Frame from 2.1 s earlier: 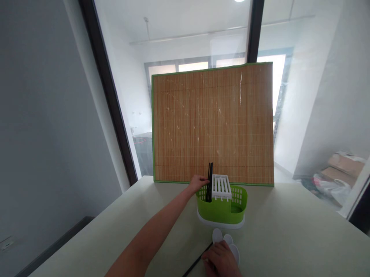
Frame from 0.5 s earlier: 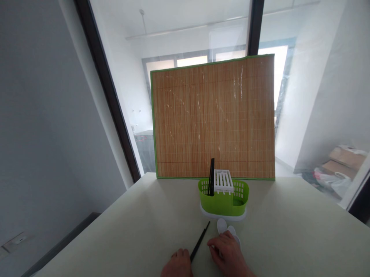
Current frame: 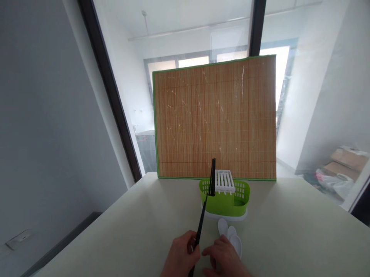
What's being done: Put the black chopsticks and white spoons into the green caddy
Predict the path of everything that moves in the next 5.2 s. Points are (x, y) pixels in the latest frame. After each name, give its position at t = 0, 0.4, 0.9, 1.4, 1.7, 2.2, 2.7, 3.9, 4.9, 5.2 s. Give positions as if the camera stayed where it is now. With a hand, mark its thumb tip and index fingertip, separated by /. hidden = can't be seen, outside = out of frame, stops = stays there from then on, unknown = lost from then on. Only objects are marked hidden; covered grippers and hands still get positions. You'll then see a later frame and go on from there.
pair of black chopsticks: (199, 231) (208, 227) (207, 232) (202, 216) (198, 170) (207, 178) stops
left hand: (196, 247)/(200, 244) (210, 241)/(212, 237) (209, 231)/(209, 230) (202, 213)/(205, 212) (199, 168)/(199, 166) (208, 174)/(207, 174) (213, 177)/(213, 174) (216, 179)/(215, 177) (217, 160)/(218, 166) (213, 162)/(211, 159)
right hand: (204, 271)/(203, 257) (208, 259)/(210, 261) (210, 262)/(210, 257) (210, 259)/(207, 245) (213, 248)/(208, 236) (210, 247)/(209, 244) (210, 248)/(209, 248) (207, 245)/(210, 247) (207, 246)/(210, 247) (212, 245)/(211, 245)

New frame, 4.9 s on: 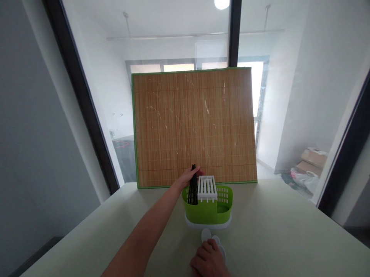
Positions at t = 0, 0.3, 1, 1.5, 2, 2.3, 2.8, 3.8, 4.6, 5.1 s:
white plastic spoon: (206, 235) (206, 235) (204, 234) (196, 236) (194, 242) (178, 184) (190, 187) (192, 191) stops
white plastic spoon: (216, 240) (216, 240) (216, 240) (216, 240) (216, 240) hidden hidden (209, 248) (204, 241) (186, 235)
left hand: (200, 167)/(202, 173) (196, 169)/(195, 165) (204, 235)/(204, 229) (190, 221)/(191, 221) (186, 236)/(190, 230) (167, 179)/(167, 174) (188, 179)/(188, 180) (209, 248)/(210, 239) (206, 241)/(208, 232) (183, 219)/(184, 220)
right hand: (190, 264)/(193, 264) (195, 262)/(195, 263) (206, 244)/(202, 245) (202, 243)/(204, 232) (197, 258)/(194, 255) (201, 249)/(198, 240) (202, 251)/(196, 246) (211, 238)/(207, 233) (211, 239)/(206, 235) (206, 244)/(203, 236)

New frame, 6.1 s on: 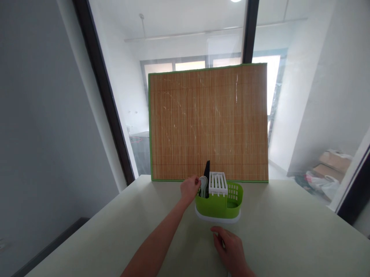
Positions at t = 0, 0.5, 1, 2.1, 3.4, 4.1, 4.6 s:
white plastic spoon: hidden hidden (228, 251) (209, 230) (192, 176) (197, 186) (198, 185)
left hand: (199, 181)/(198, 182) (195, 182)/(194, 179) (225, 275)/(220, 264) (206, 228)/(206, 229) (186, 171)/(184, 173) (194, 181)/(192, 184) (191, 191)/(189, 193)
right hand: (216, 237)/(211, 232) (216, 236)/(212, 232) (222, 229)/(219, 224) (210, 242)/(208, 239) (211, 244)/(207, 233) (211, 245)/(206, 237) (211, 245)/(206, 239)

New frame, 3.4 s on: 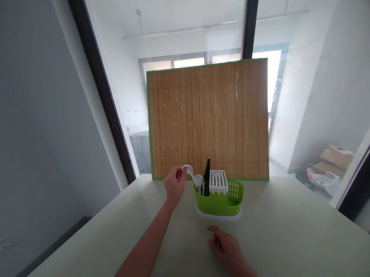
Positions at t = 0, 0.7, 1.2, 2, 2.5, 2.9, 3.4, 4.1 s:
white plastic spoon: (192, 174) (198, 184) (198, 183) hidden hidden hidden hidden hidden
left hand: (186, 170)/(184, 172) (195, 180)/(192, 182) (192, 189)/(190, 191) (196, 215)/(192, 225) (194, 215)/(188, 224) (197, 216)/(191, 225) (197, 216)/(193, 225) (193, 191)/(191, 187)
right hand: (212, 241)/(208, 231) (212, 242)/(207, 234) (212, 242)/(207, 237) (211, 245)/(206, 240) (210, 244)/(205, 239) (211, 246)/(207, 244) (214, 244)/(209, 243) (215, 242)/(210, 240)

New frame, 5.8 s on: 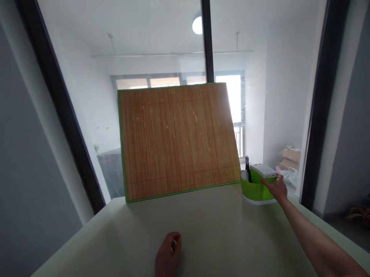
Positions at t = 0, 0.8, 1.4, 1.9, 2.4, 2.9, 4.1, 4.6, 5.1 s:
green plastic utensil caddy: (259, 187) (261, 185) (261, 185) (261, 185) (260, 184) (258, 189) (208, 226) stops
bunch of white spoons: (245, 177) (245, 177) (245, 177) (245, 177) (245, 177) (245, 177) (245, 177) (245, 177) (187, 206)
left hand: (180, 240)/(180, 239) (182, 240)/(183, 243) (187, 244)/(184, 254) (187, 244)/(184, 254) (187, 246)/(185, 255) (185, 240)/(183, 250) (173, 237)/(176, 245) (168, 234)/(170, 233) (189, 198)/(184, 189)
right hand: (260, 177)/(276, 173) (250, 200)/(250, 197) (200, 258)/(203, 259) (232, 196)/(232, 195) (251, 188)/(253, 182) (246, 186)/(248, 187) (182, 218)/(181, 220) (179, 255)/(174, 253) (190, 256)/(185, 256)

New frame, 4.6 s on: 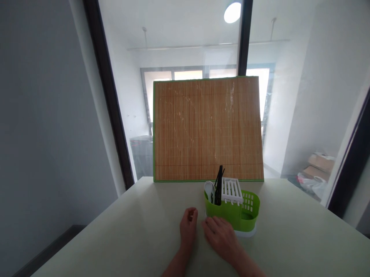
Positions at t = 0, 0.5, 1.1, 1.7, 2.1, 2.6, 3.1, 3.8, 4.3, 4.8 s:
bunch of black chopsticks: (219, 185) (219, 185) (219, 185) (219, 185) (219, 185) (219, 185) (219, 185) (218, 186) (213, 187) (205, 164)
bunch of white spoons: (210, 191) (212, 192) (213, 193) (159, 206) (117, 273) (125, 273) (129, 269) (133, 250) (133, 250) hidden
left hand: (196, 211)/(196, 211) (215, 184)/(209, 176) (216, 193)/(214, 189) (167, 186)/(167, 182) (135, 234)/(143, 222) (143, 231)/(145, 225) (149, 223)/(145, 214) (227, 170)/(224, 171) (220, 176)/(217, 184) (201, 146)/(201, 159)
right hand: (207, 228)/(202, 226) (215, 232)/(210, 231) (216, 230)/(212, 230) (217, 231)/(212, 230) (214, 235)/(210, 234) (214, 236)/(209, 235) stops

